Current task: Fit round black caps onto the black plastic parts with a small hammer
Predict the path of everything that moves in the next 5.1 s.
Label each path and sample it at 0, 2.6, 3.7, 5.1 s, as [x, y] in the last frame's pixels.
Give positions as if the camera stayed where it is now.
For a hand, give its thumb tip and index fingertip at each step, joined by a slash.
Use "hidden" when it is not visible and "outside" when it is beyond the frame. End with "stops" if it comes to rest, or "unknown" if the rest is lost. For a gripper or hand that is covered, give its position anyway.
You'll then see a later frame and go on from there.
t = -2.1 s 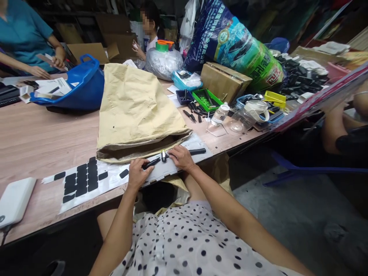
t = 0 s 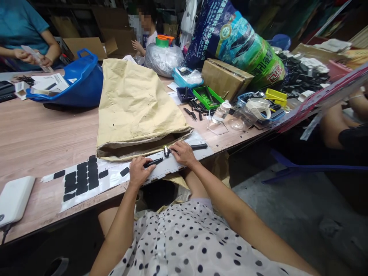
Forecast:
small black-handled hammer: [185, 149] [184, 150] [178, 162] [185, 149]
left hand: [152, 163]/[152, 161] [158, 144]/[157, 141] [155, 163]/[156, 160] [157, 166]/[158, 165]
right hand: [172, 151]/[168, 149] [171, 153]/[167, 151] [160, 158]/[155, 155] [171, 151]/[168, 149]

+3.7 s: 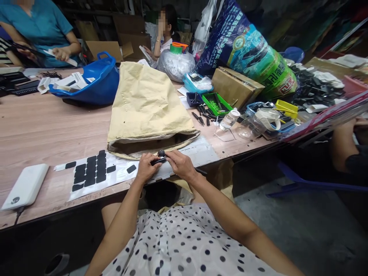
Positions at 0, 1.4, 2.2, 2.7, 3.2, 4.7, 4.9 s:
small black-handled hammer: [182, 164] [190, 152] [190, 152] [189, 153] [189, 153] [182, 166] [182, 166]
long black plastic part: hidden hidden hidden hidden [154, 144] [155, 163] [155, 163]
left hand: [159, 163]/[160, 161] [161, 167]/[162, 166] [174, 176]/[174, 175] [159, 127]/[157, 125] [158, 146]/[155, 146] [159, 164]/[158, 161] [159, 164]/[157, 162]
right hand: [165, 159]/[160, 155] [176, 153]/[173, 151] [176, 153]/[173, 151] [175, 154]/[173, 152] [175, 154]/[172, 151] [165, 162]/[161, 160] [165, 162]/[161, 160]

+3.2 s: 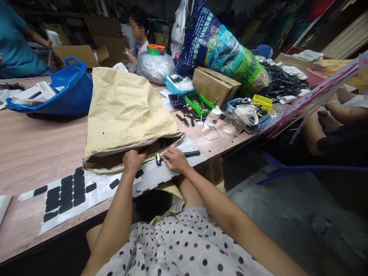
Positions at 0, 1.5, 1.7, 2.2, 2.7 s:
small black-handled hammer: [178, 156] [171, 171] [171, 172] [171, 171] [180, 160]
long black plastic part: [141, 152] [144, 171] [144, 172] [144, 171] [148, 171]
left hand: [145, 153]/[142, 154] [148, 173]/[147, 170] stops
right hand: [164, 160]/[161, 157] [153, 170]/[149, 168] [153, 169]/[149, 168] [153, 169]/[148, 166] [164, 158]/[159, 156]

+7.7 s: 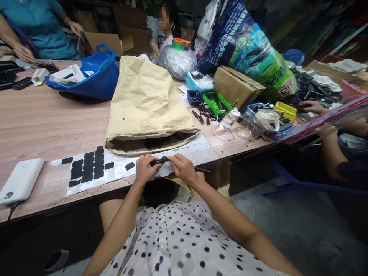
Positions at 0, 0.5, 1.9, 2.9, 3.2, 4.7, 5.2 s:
small black-handled hammer: [185, 165] [192, 153] [191, 152] [187, 156] [181, 162] [192, 148] [192, 148]
long black plastic part: hidden hidden [149, 146] [156, 160] [155, 160] [171, 191] hidden
left hand: [158, 163]/[159, 161] [158, 163]/[159, 161] [151, 146]/[149, 143] [158, 161]/[158, 158] [158, 161]/[159, 158] [169, 191]/[173, 187] [169, 193]/[170, 192]
right hand: [170, 161]/[164, 157] [178, 150]/[174, 148] [176, 151]/[173, 148] [172, 152]/[168, 149] [164, 159]/[158, 155] [179, 150]/[175, 148] [178, 149]/[175, 148]

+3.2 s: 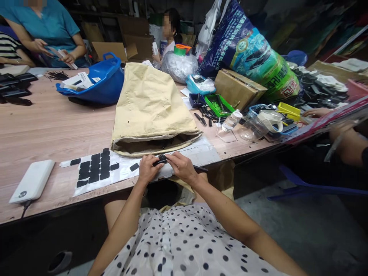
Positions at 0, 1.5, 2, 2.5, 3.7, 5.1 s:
small black-handled hammer: [183, 164] [194, 150] [194, 150] [193, 150] [184, 158] [191, 151]
long black plastic part: [158, 162] [174, 192] hidden hidden hidden hidden
left hand: [161, 163]/[162, 160] [173, 193]/[176, 189] [172, 195]/[173, 194] [165, 146]/[161, 148] [161, 162]/[161, 159] [160, 163]/[159, 162]
right hand: [167, 161]/[161, 157] [181, 152]/[177, 150] [181, 152]/[177, 150] [180, 152]/[177, 150] [167, 156]/[162, 152] [177, 151]/[174, 150]

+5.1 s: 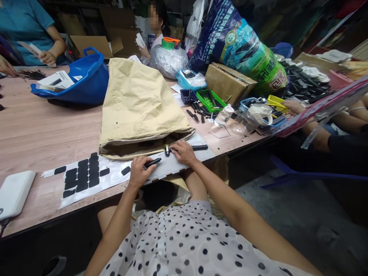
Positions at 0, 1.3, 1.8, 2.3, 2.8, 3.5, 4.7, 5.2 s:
small black-handled hammer: [186, 149] [185, 149] [185, 149] [184, 153] [179, 158] [187, 148] stops
long black plastic part: hidden hidden [155, 161] [156, 160] [154, 160] [155, 161] [165, 193] hidden
left hand: [154, 164]/[153, 162] [141, 148]/[140, 145] [155, 162]/[155, 158] [155, 162]/[155, 160] [155, 162]/[155, 161] [154, 163]/[154, 160] [159, 192]/[163, 193] [155, 159]/[157, 159]
right hand: [172, 150]/[168, 149] [170, 151]/[167, 148] [170, 150]/[168, 148] [168, 151]/[164, 149] [160, 158]/[156, 156] [172, 147]/[169, 146] stops

